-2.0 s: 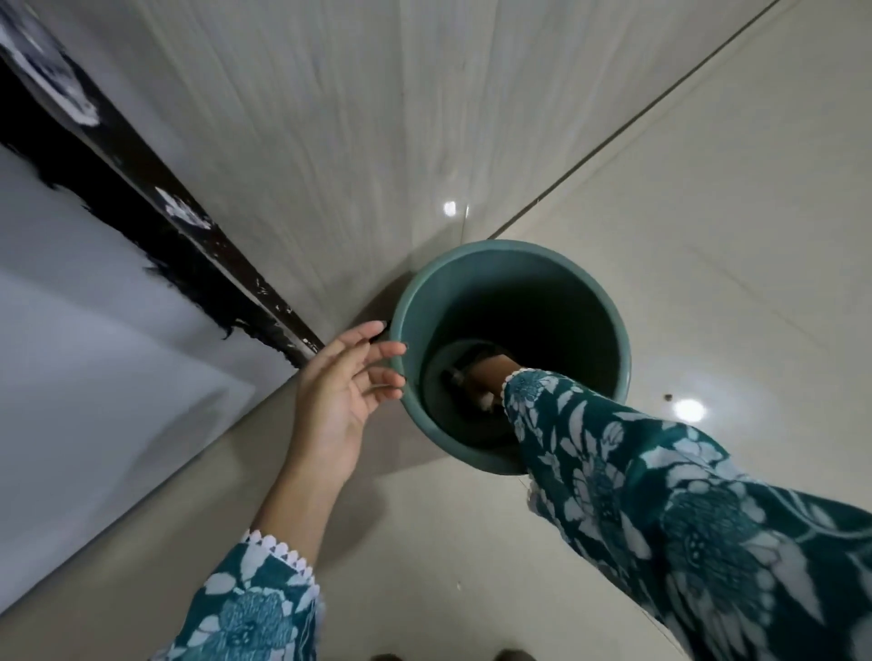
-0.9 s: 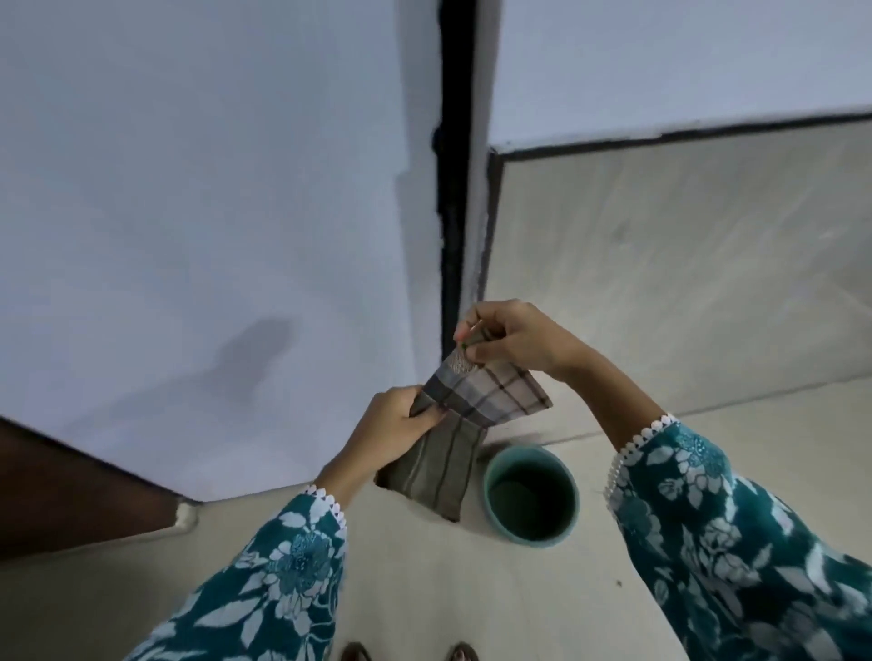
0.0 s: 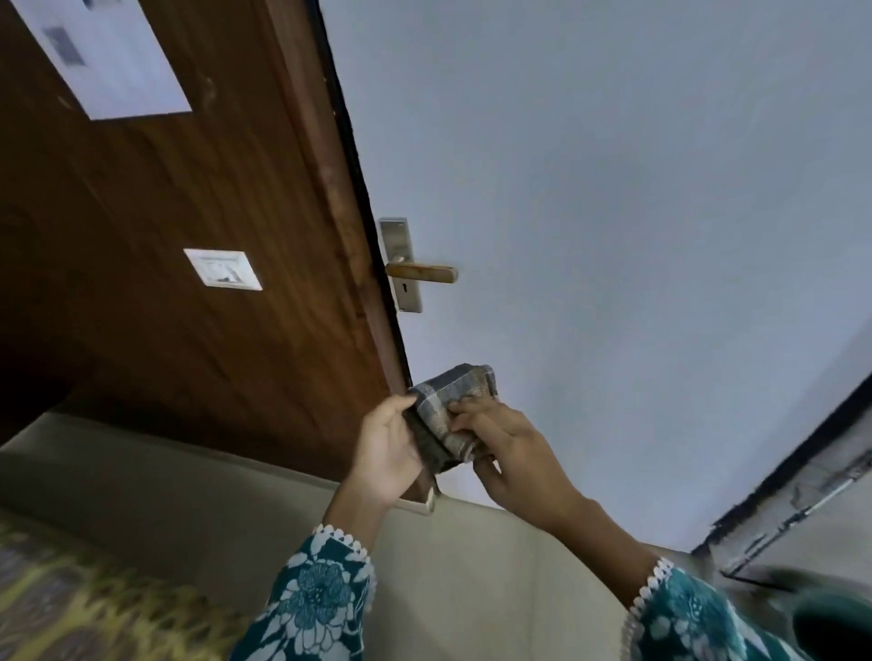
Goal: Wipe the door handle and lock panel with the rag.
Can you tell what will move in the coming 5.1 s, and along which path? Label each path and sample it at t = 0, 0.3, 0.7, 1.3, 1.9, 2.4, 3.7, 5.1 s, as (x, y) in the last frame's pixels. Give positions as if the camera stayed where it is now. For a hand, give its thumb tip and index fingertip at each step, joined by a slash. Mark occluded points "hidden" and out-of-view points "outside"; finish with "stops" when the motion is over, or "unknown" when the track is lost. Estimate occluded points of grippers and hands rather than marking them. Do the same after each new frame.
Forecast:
grey-brown checked rag: (447, 413) (421, 386) (433, 358) (383, 260) (380, 274) (410, 257) (435, 265) (444, 269)
left hand: (423, 400)/(448, 394) (417, 378)/(433, 374) (389, 332)/(423, 337) (314, 197)/(286, 161) (337, 180)/(307, 145) (336, 181)/(308, 146) (336, 180)/(306, 146) (336, 185)/(309, 154)
right hand: (474, 453)/(450, 431) (410, 410)/(426, 360) (432, 347)/(423, 333) (400, 269)/(386, 249) (392, 287)/(385, 260) (370, 278)/(394, 262) (437, 280)/(427, 255) (440, 283)/(450, 254)

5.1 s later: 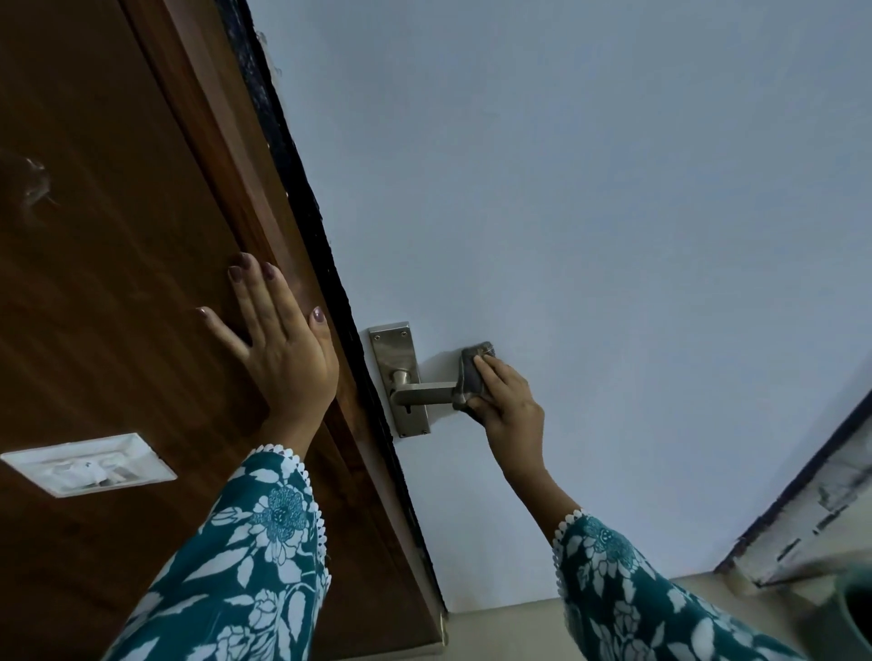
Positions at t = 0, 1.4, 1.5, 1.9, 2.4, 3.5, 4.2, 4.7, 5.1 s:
grey-brown checked rag: (474, 377) (442, 436) (442, 438) (409, 441) (415, 439) (411, 384) (409, 386) (442, 385) (420, 385)
right hand: (473, 397)/(478, 356) (457, 422)/(458, 396) (456, 427)/(459, 400) (424, 434)/(424, 404) (423, 430)/(428, 398) (396, 400)/(386, 377) (411, 397)/(394, 372) (454, 395)/(438, 369) (436, 395)/(411, 375)

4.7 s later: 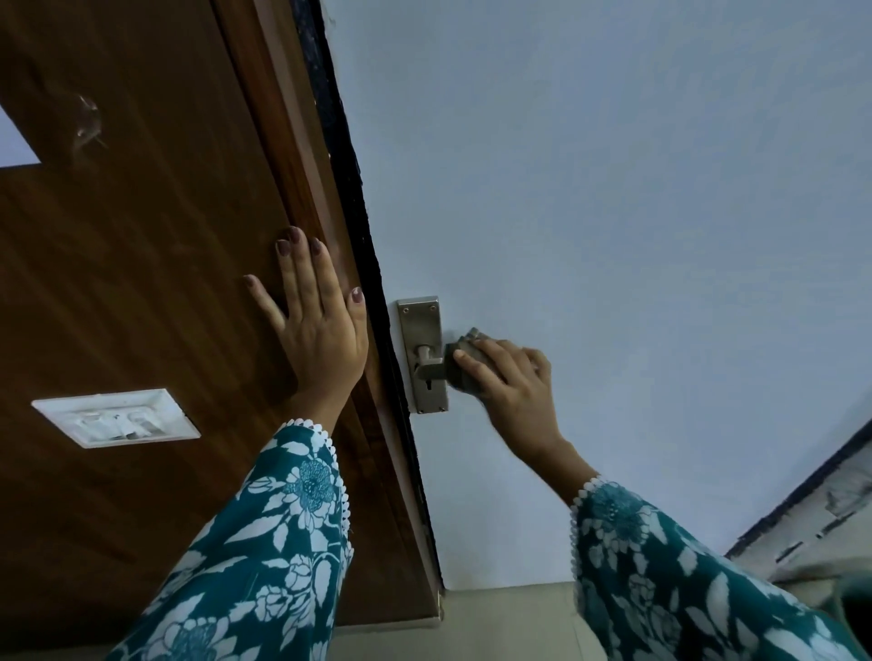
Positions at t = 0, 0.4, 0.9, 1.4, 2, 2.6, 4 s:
grey-brown checked rag: (467, 363) (446, 361) (489, 360) (442, 361) (521, 399) (438, 369) (436, 361)
right hand: (479, 374)/(465, 346) (461, 372)/(437, 351) (510, 376)/(488, 343) (464, 374)/(437, 351) (514, 423)/(521, 382) (438, 395)/(441, 356) (451, 386)/(432, 360)

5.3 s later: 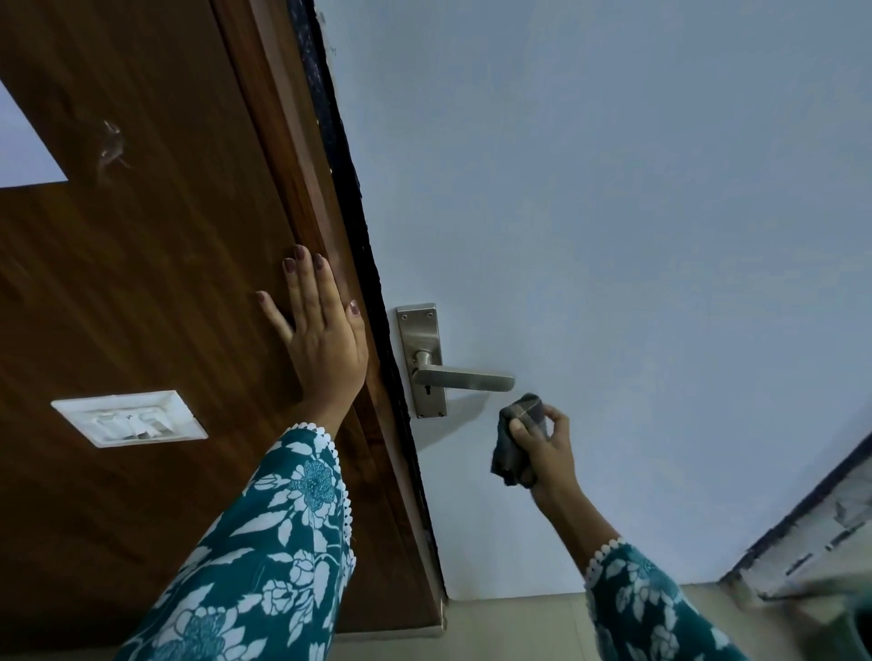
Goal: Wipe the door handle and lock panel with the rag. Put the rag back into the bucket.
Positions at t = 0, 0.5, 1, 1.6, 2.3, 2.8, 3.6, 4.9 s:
grey-brown checked rag: (518, 439) (444, 394) (483, 392) (503, 372) (505, 372) (453, 373) (527, 372) outside
left hand: (342, 294)/(310, 254) (344, 293)/(311, 254) (344, 294)/(312, 254) (346, 293)/(311, 254) (346, 294)/(311, 253) (349, 295)/(314, 254) (349, 299)/(314, 254) outside
right hand: (510, 424)/(532, 408) (460, 373)/(448, 354) (490, 377)/(481, 356) (485, 384)/(482, 355) (495, 377)/(500, 351) (425, 388)/(410, 365) (543, 390)/(519, 353) outside

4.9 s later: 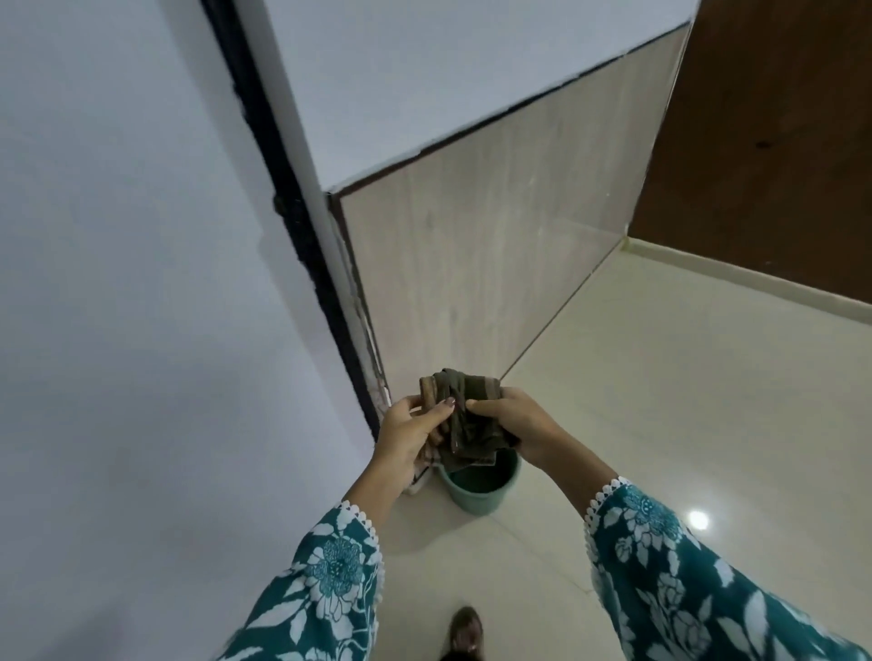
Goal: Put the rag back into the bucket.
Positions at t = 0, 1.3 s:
grey-brown checked rag: (463, 414) (473, 470)
left hand: (452, 404)/(446, 402) (453, 447)/(453, 443)
right hand: (467, 404)/(461, 401) (476, 466)/(482, 470)

